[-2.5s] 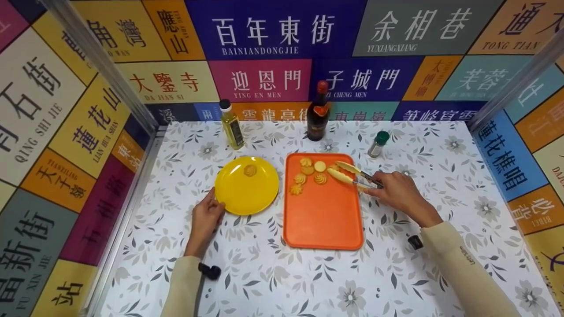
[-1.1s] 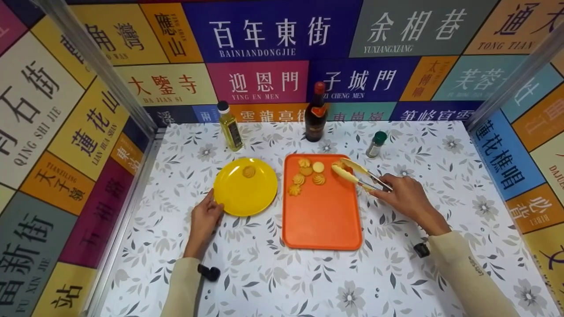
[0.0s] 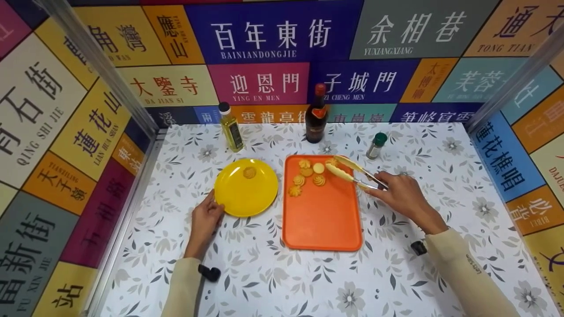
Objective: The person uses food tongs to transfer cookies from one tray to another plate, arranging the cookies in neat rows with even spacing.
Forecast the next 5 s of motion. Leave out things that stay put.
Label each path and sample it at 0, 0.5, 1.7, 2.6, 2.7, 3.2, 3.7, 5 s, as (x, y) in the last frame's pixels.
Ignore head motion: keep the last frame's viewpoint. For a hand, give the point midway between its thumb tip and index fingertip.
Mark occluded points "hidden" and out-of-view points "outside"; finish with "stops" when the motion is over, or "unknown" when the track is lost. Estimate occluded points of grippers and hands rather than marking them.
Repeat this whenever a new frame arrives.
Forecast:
metal tongs with yellow tips: (359, 173) (355, 172) (344, 171) (330, 172) (329, 172) (321, 173) (315, 175) (301, 182)
golden flower-shaped cookie: (331, 162) (328, 161) (317, 161) (301, 162) (300, 162) (293, 163) (288, 166) (276, 176)
right hand: (374, 183) (372, 181) (362, 180) (348, 180) (346, 180) (339, 180) (334, 181) (320, 188)

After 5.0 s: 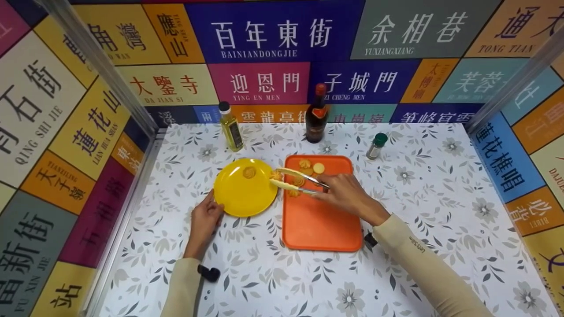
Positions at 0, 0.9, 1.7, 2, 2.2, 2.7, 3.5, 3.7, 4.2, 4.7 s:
metal tongs with yellow tips: (301, 182) (295, 182) (289, 181) (288, 181) (287, 181) (285, 181) (284, 181) (284, 181) (286, 180) (299, 177)
golden flower-shaped cookie: (276, 176) (270, 177) (265, 176) (264, 176) (263, 176) (263, 176) (262, 177) stops
right hand: (320, 188) (312, 186) (307, 186) (306, 186) (306, 186) (304, 186) (302, 187) (302, 186) (305, 184) (318, 183)

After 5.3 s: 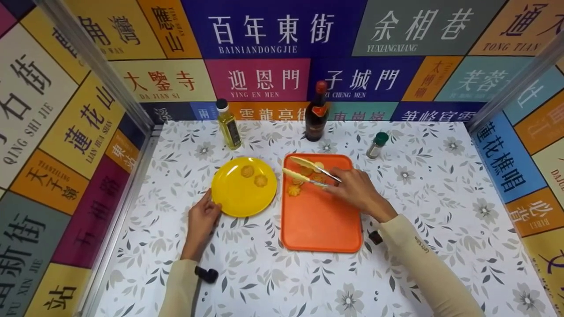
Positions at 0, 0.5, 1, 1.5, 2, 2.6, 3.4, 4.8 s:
metal tongs with yellow tips: (314, 174) (324, 176) (333, 181) (342, 187) (346, 191) (345, 191) (347, 192) (340, 187)
right hand: (331, 179) (344, 183) (353, 188) (361, 196) (365, 199) (364, 199) (365, 202) (359, 196)

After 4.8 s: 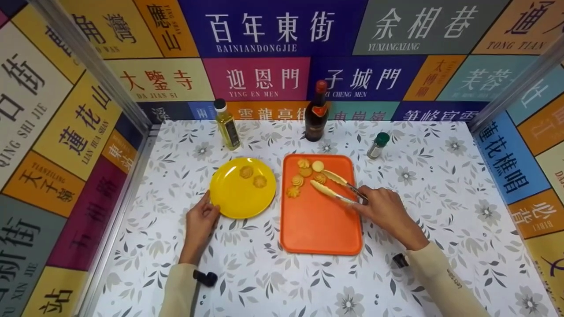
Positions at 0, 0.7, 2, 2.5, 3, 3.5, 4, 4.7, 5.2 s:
metal tongs with yellow tips: (340, 188) (339, 190) (315, 186) (298, 186) (284, 187) (274, 188) (266, 190) (257, 190) (252, 193)
golden swirl cookie: (319, 178) (321, 178) (293, 175) (276, 175) (263, 178) (252, 180) (244, 183) (237, 182) (233, 186)
right hand: (359, 198) (359, 199) (334, 195) (318, 195) (305, 195) (294, 196) (287, 197) (278, 196) (273, 196)

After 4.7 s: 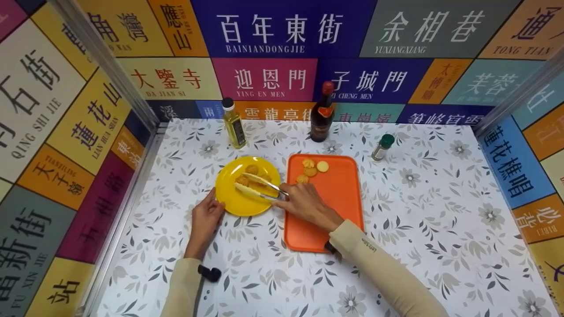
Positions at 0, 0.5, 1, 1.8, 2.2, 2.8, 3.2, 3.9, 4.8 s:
metal tongs with yellow tips: (263, 188) (258, 191) (257, 191) (262, 195) (275, 192) (309, 190) (323, 183) (331, 183) (353, 177)
right hand: (282, 195) (278, 195) (278, 195) (280, 194) (296, 195) (326, 191) (341, 189) (350, 190) (368, 185)

